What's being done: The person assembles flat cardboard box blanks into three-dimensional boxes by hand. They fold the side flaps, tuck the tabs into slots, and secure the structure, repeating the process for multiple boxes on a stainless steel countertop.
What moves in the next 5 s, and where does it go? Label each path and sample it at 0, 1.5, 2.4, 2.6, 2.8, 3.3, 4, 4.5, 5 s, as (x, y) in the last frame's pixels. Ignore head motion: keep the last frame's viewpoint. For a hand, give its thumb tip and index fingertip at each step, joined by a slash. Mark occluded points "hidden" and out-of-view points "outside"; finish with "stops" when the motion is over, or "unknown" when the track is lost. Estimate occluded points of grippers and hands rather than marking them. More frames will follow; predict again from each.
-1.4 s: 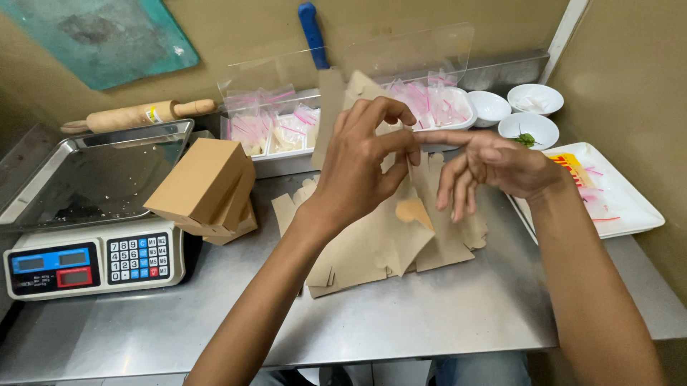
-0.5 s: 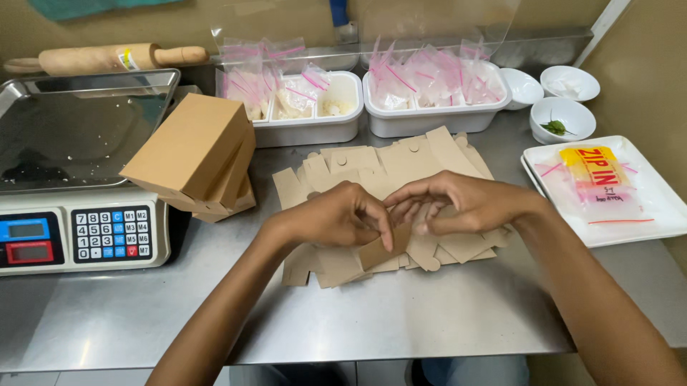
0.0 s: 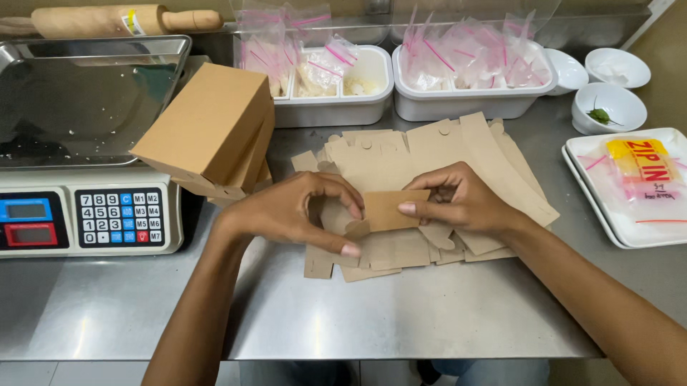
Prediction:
left hand: (358, 261)/(361, 223) (366, 208)/(360, 194) (371, 221)/(378, 191) (371, 221)/(377, 191) (371, 222)/(378, 195) (370, 222)/(377, 196) (365, 226)/(374, 198) (370, 222)/(376, 201) (374, 224)/(382, 197)
right hand: (404, 212)/(394, 205) (394, 199)/(382, 206) (391, 200)/(384, 211) (388, 202)/(383, 211) (388, 203)/(381, 212) (385, 207)/(379, 215) (386, 210)/(375, 211) (383, 215)/(374, 209) (382, 215)/(376, 214)

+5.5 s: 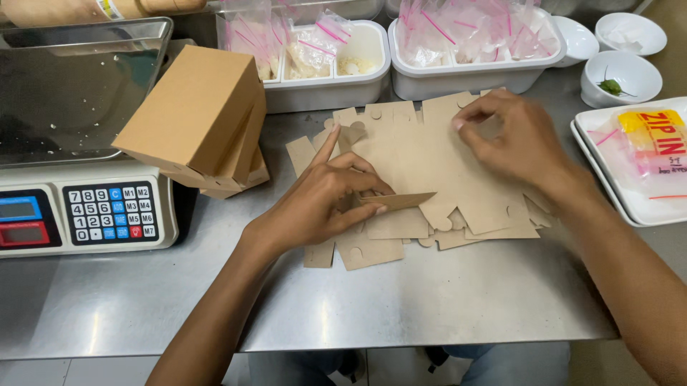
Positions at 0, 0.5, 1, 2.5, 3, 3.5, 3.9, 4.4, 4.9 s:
brown cardboard box blank: (421, 163) (437, 153) (444, 147) (408, 209) (404, 226) (376, 214) (361, 201) (355, 211) (358, 212)
left hand: (387, 210)/(393, 198) (378, 189)/(383, 181) (365, 163)/(376, 157) (324, 155)/(341, 132) (360, 167)/(371, 140) (353, 134)/(388, 105) (442, 181)/(428, 137) (410, 180)/(422, 155) (402, 178)/(411, 157)
right hand: (464, 129)/(461, 122) (509, 92)/(506, 92) (515, 68)/(496, 91) (457, 133)/(446, 99) (450, 154)/(423, 133) (445, 156)/(432, 134) (433, 162)/(430, 139) (441, 154)/(434, 150) (452, 143)/(447, 145)

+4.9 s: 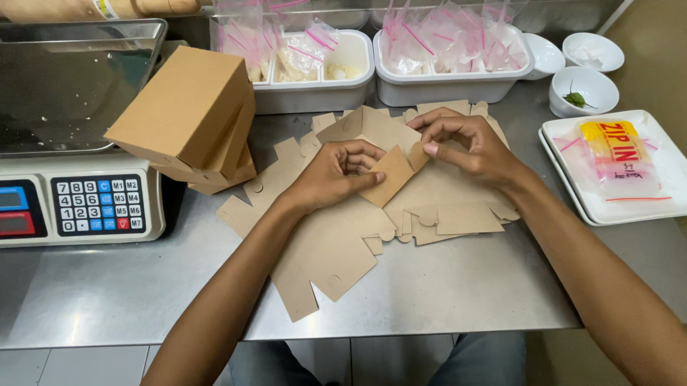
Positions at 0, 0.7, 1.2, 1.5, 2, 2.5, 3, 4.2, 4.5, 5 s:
left hand: (380, 180)/(389, 160) (389, 184)/(396, 163) (388, 188)/(396, 169) (390, 186)/(397, 169) (390, 184)/(397, 167) (393, 185)/(400, 168) (395, 183)/(403, 168) (391, 182)/(399, 158) (394, 184)/(400, 159) (397, 182)/(398, 160)
right hand: (426, 148)/(422, 150) (413, 162)/(409, 149) (407, 167)/(404, 160) (408, 169)/(403, 162) (406, 177)/(402, 166) (409, 186)/(404, 170) (406, 183)/(402, 174) (410, 185)/(405, 174) (412, 183)/(406, 172) (410, 183)/(399, 167)

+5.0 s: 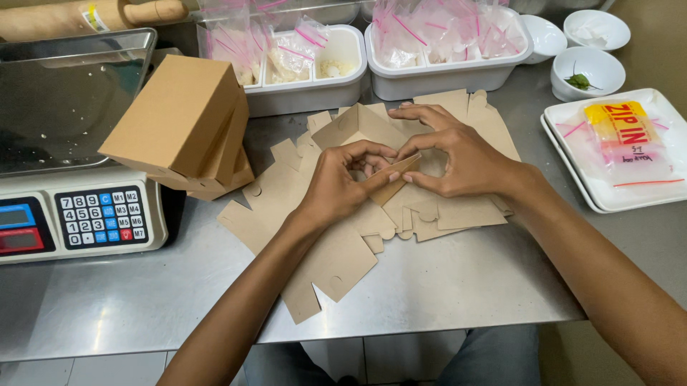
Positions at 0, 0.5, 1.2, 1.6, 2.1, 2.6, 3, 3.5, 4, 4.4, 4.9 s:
brown cardboard box blank: (338, 214) (339, 207) (340, 206) (337, 206) (333, 200) (343, 189) (351, 184) (356, 179) (355, 179) (352, 176) (348, 171)
left hand: (396, 179)/(396, 156) (399, 162)/(400, 141) (391, 163)/(389, 132) (386, 153)/(384, 130) (368, 136)/(370, 121) (367, 143)/(367, 120) (381, 158)/(382, 148) (382, 157)/(380, 150) (384, 159)/(383, 153) (389, 162)/(388, 150) (383, 156)/(380, 154)
right hand: (409, 179)/(396, 163) (409, 152)/(412, 134) (406, 145)/(404, 137) (411, 138)/(416, 129) (395, 201)/(378, 188) (403, 162)/(399, 156) (404, 158)/(406, 154) (407, 155)/(410, 152) (409, 154)/(410, 150) (400, 159)/(403, 151) (400, 148)/(404, 115)

